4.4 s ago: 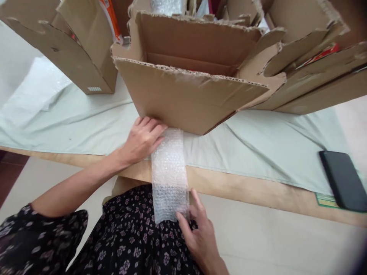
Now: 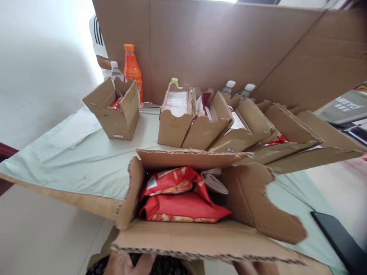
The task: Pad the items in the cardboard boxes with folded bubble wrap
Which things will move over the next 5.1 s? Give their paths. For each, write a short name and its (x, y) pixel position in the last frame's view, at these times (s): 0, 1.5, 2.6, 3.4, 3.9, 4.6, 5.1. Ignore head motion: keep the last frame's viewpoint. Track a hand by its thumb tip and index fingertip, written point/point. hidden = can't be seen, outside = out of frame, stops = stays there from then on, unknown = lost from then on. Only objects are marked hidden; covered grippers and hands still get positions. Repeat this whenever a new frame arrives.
cardboard box with red snack packets: (198, 205) (134, 135) (146, 110) (145, 108) stops
cardboard box with red and pink snack packets: (116, 108) (116, 108) (116, 108) (116, 108) (117, 109) (111, 132) (117, 141)
left hand: (147, 234)/(139, 211) (107, 145)/(126, 137) (133, 131)/(134, 138) (75, 135)/(73, 134) (94, 89)/(98, 95) (83, 144)/(79, 156) (73, 141)/(75, 136)
right hand: (220, 228)/(220, 234) (151, 174)/(151, 160) (158, 155)/(153, 156) (156, 154)/(154, 155) (157, 155)/(154, 156) (156, 154)/(154, 156) (150, 120)/(148, 109)

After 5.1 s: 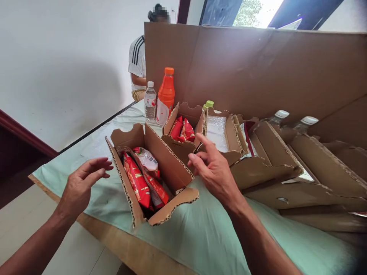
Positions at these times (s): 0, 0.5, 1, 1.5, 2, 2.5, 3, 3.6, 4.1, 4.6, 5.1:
cardboard box with red and pink snack packets: (150, 176) (154, 181) (180, 205) (259, 210) (259, 210) (259, 210) (259, 210) (246, 203) (239, 195) stops
bubble wrap sheet: hidden hidden (99, 153) (99, 153) (105, 147) hidden outside outside outside (228, 273) outside
left hand: (105, 167)/(108, 160) (124, 156)/(127, 152) (134, 211)/(132, 192) (152, 202)/(158, 185) (98, 159)/(101, 160) outside outside (203, 230)/(197, 198) outside outside outside
right hand: (192, 158)/(188, 142) (195, 175)/(193, 158) (219, 264)/(218, 219) unknown

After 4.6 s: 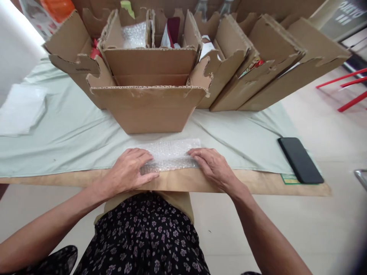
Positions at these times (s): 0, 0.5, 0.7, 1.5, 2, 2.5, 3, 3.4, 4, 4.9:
bubble wrap sheet: (169, 154) (168, 173) (169, 162) (171, 165) (169, 170) (164, 173) (166, 177) (182, 150) (176, 159) (190, 156)
left hand: (157, 170)/(154, 161) (119, 159)/(118, 164) (134, 149)/(135, 149) (160, 178)/(165, 160) (157, 208)/(163, 172) (128, 173)/(126, 178) (128, 168)/(129, 173) (147, 169)/(162, 161) (150, 174)/(166, 164) (173, 168)/(177, 154)
right hand: (194, 154)/(188, 157) (234, 146)/(229, 145) (201, 134)/(197, 135) (198, 174)/(198, 152) (199, 189)/(189, 183) (195, 167)/(197, 159) (197, 166)/(198, 169) (211, 130)/(212, 118) (204, 132)/(202, 128) (201, 177)/(201, 168)

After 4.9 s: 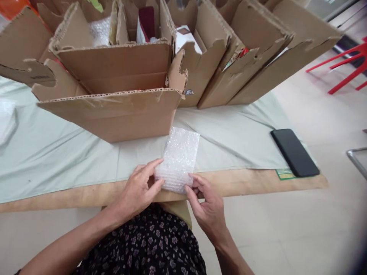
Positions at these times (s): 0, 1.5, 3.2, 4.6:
bubble wrap sheet: (178, 160) (174, 162) hidden (139, 82)
left hand: (159, 177)/(163, 160) (163, 165)/(164, 159) (129, 178)/(135, 169) (97, 152)/(90, 137)
right hand: (189, 184)/(188, 174) (186, 180)/(184, 170) (144, 91)/(157, 89) (157, 54)/(153, 56)

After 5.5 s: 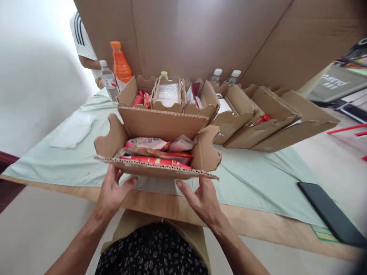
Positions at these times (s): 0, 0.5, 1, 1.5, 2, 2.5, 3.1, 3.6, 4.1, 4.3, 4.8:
cardboard box with red snack packets: (138, 95) (138, 95) (138, 95) (138, 95) (138, 95) (138, 95) (138, 95) (138, 95) (138, 102) (131, 104) (130, 102)
cardboard box with red and pink snack packets: (159, 149) (113, 157) (108, 128) (105, 110) (111, 105) (103, 103) (100, 101) stops
left hand: (138, 177)/(128, 154) (58, 153)/(82, 144) unknown
right hand: (182, 182)/(186, 173) (136, 200)/(145, 169) (109, 174)/(105, 160) (127, 153)/(124, 136) (127, 146)/(129, 129) (115, 142)/(120, 125) (116, 136)/(120, 120) (130, 138)/(132, 127) (142, 136)/(151, 122) (139, 138)/(146, 123) (169, 137)/(175, 127)

